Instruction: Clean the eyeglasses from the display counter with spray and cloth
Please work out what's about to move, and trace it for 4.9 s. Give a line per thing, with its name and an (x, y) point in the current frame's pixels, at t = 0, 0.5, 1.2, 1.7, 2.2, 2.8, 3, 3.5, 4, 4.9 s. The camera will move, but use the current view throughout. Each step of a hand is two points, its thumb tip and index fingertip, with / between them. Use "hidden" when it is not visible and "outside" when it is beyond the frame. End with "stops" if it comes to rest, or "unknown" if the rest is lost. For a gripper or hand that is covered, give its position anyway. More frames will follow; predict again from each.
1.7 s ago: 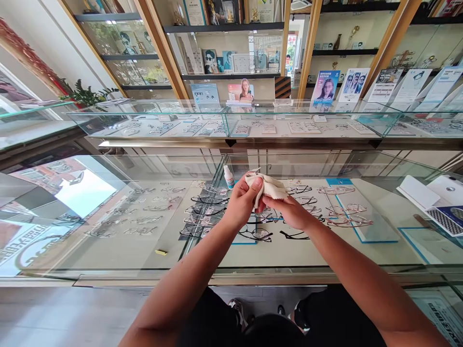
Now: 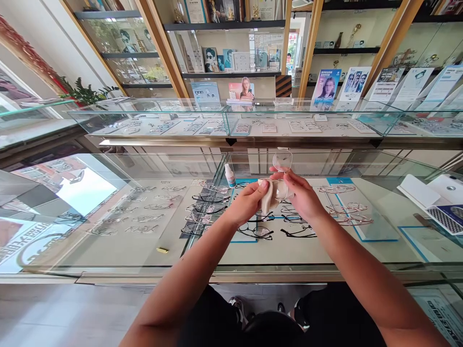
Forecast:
cream cleaning cloth: (268, 196) (269, 196) (274, 193) (271, 197) (266, 195) (274, 194) (270, 197) (278, 192) (274, 195) (246, 186)
round silver wire-frame eyeglasses: (282, 173) (278, 176) (277, 174) (275, 175) (272, 174) (277, 176) (276, 176) (278, 176) (277, 174) (300, 161)
left hand: (268, 179)/(271, 196) (275, 184)/(274, 197) (288, 200)/(277, 197) (283, 188)/(275, 190) (266, 176)/(265, 193) (285, 195)/(279, 187) (280, 188)/(276, 189) (280, 188)/(276, 197) (286, 195)/(279, 191) (260, 172)/(247, 185)
right hand: (284, 174)/(272, 179) (278, 178)/(264, 179) (279, 176)/(267, 175) (277, 177)/(261, 177) (270, 196)/(258, 172) (280, 177)/(273, 179) (276, 181)/(268, 179) (280, 176)/(276, 178) (277, 178)/(272, 180) (306, 162)/(303, 166)

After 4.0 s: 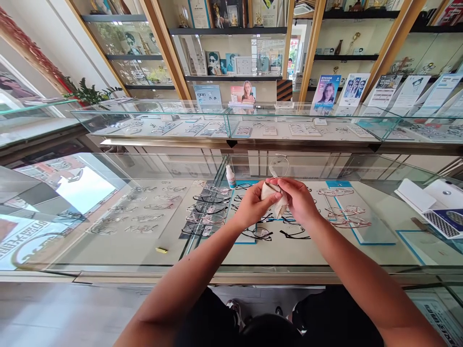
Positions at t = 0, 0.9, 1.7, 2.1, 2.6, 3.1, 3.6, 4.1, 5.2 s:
cream cleaning cloth: (273, 197) (247, 188) (252, 140) (217, 133) (224, 137) (231, 135) stops
round silver wire-frame eyeglasses: (277, 176) (300, 164) (293, 143) (274, 117) (274, 114) (279, 109) (280, 106) stops
left hand: (286, 196)/(279, 193) (261, 173)/(247, 186) (289, 149)/(279, 114) (263, 131)/(236, 90) (267, 132)/(237, 95) (266, 129)/(242, 90) (260, 126)/(237, 99) (260, 126)/(234, 101) (257, 124)/(233, 96)
right hand: (277, 180)/(273, 182) (305, 165)/(303, 169) (304, 124)/(296, 149) (376, 100)/(349, 129) (296, 136)/(316, 94) (302, 129)/(318, 96) (305, 126)/(318, 95) (302, 126)/(319, 86) (302, 128)/(313, 85)

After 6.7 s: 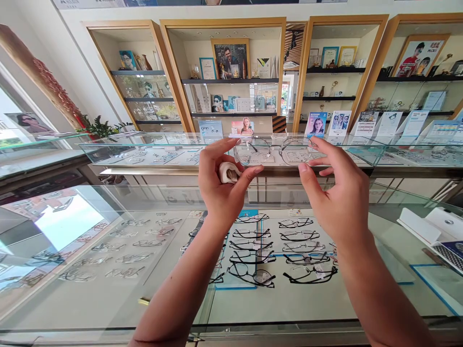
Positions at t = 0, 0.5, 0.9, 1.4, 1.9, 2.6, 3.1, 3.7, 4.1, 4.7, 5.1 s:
left hand: (261, 166)/(237, 144) (266, 171)/(241, 148) (260, 166)/(234, 144) (254, 162)/(233, 138) (254, 161)/(232, 136) (257, 164)/(233, 141) (255, 161)/(234, 139) (254, 162)/(229, 140) (259, 162)/(240, 141) (266, 165)/(246, 143) (265, 166)/(243, 142)
right hand: (305, 167)/(306, 138) (297, 171)/(305, 138) (298, 169)/(308, 141) (300, 169)/(307, 141) (298, 169)/(307, 141) (298, 170)/(306, 135) (303, 168)/(306, 135) (315, 158)/(310, 144) (317, 154)/(310, 148) (324, 152)/(315, 149) (317, 152)/(310, 149)

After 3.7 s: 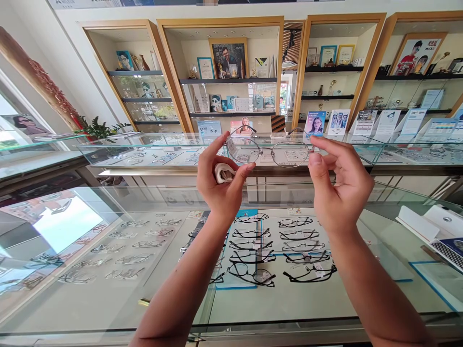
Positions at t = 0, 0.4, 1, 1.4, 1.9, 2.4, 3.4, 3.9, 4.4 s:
cream cleaning cloth: (224, 173) (229, 172) (235, 173) (234, 173) (232, 173) (243, 177) (260, 204) (252, 183) (274, 191)
round silver wire-frame eyeglasses: (267, 150) (273, 151) (278, 154) (276, 154) (277, 155) (281, 168) (291, 169) (277, 163) (298, 184)
left hand: (253, 162)/(227, 141) (258, 162)/(238, 141) (264, 165)/(244, 143) (263, 166)/(242, 143) (264, 168)/(241, 144) (272, 178)/(262, 147) (282, 188)/(280, 198) (283, 171)/(279, 174) (295, 190)/(291, 193)
right hand: (313, 158)/(308, 143) (315, 153)/(308, 148) (322, 152)/(313, 149) (316, 151)/(308, 149) (312, 154)/(304, 152) (292, 166)/(289, 171) (298, 165)/(297, 170) (283, 175)/(275, 176) (359, 172)/(345, 176)

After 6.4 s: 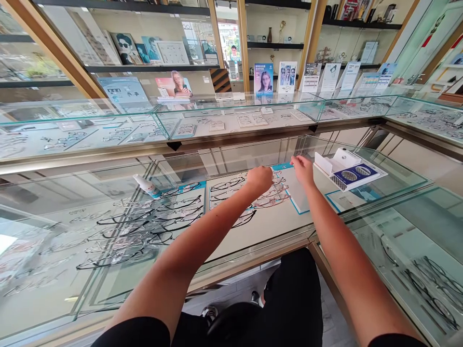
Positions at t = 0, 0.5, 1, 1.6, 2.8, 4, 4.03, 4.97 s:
pink-frame eyeglasses: hidden hidden (224, 156) (73, 124) (134, 128) (128, 126) (128, 126) (146, 115)
left hand: (271, 183)/(269, 181) (272, 192)/(272, 191) (225, 156)/(219, 160) (70, 126)/(89, 138) (138, 133)/(143, 140) (130, 129)/(136, 136) (131, 130)/(137, 136) (141, 130)/(147, 136)

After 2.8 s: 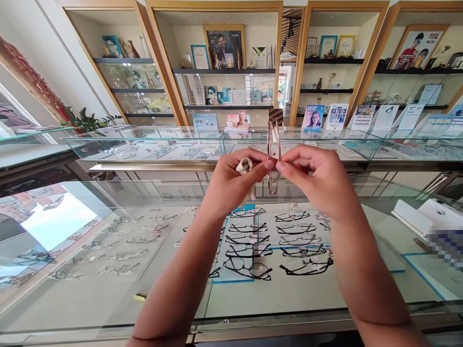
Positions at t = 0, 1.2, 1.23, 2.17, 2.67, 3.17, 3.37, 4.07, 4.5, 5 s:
cream cleaning cloth: (245, 169) (232, 163) (232, 163) (248, 166) (219, 158) (230, 159) (241, 162) (256, 178) (252, 202) (250, 213)
pink-frame eyeglasses: (273, 157) (268, 155) (268, 155) (280, 147) (241, 130) (248, 138) (262, 144) (280, 142) (294, 138) (290, 138)
left hand: (278, 162)/(273, 167) (270, 158)/(268, 163) (270, 159)/(269, 163) (275, 159)/(274, 164) (243, 139)/(241, 145) (251, 146)/(251, 149) (262, 153)/(262, 156) (270, 154)/(272, 155) (261, 194)/(270, 178) (255, 209)/(253, 205)
right hand: (272, 165)/(278, 171) (277, 156)/(288, 150) (276, 157)/(286, 148) (292, 159)/(285, 125) (284, 162)/(285, 155) (281, 173)/(283, 166) (269, 170)/(267, 149) (273, 156)/(269, 157) (282, 152)/(277, 153) (280, 153)/(277, 157)

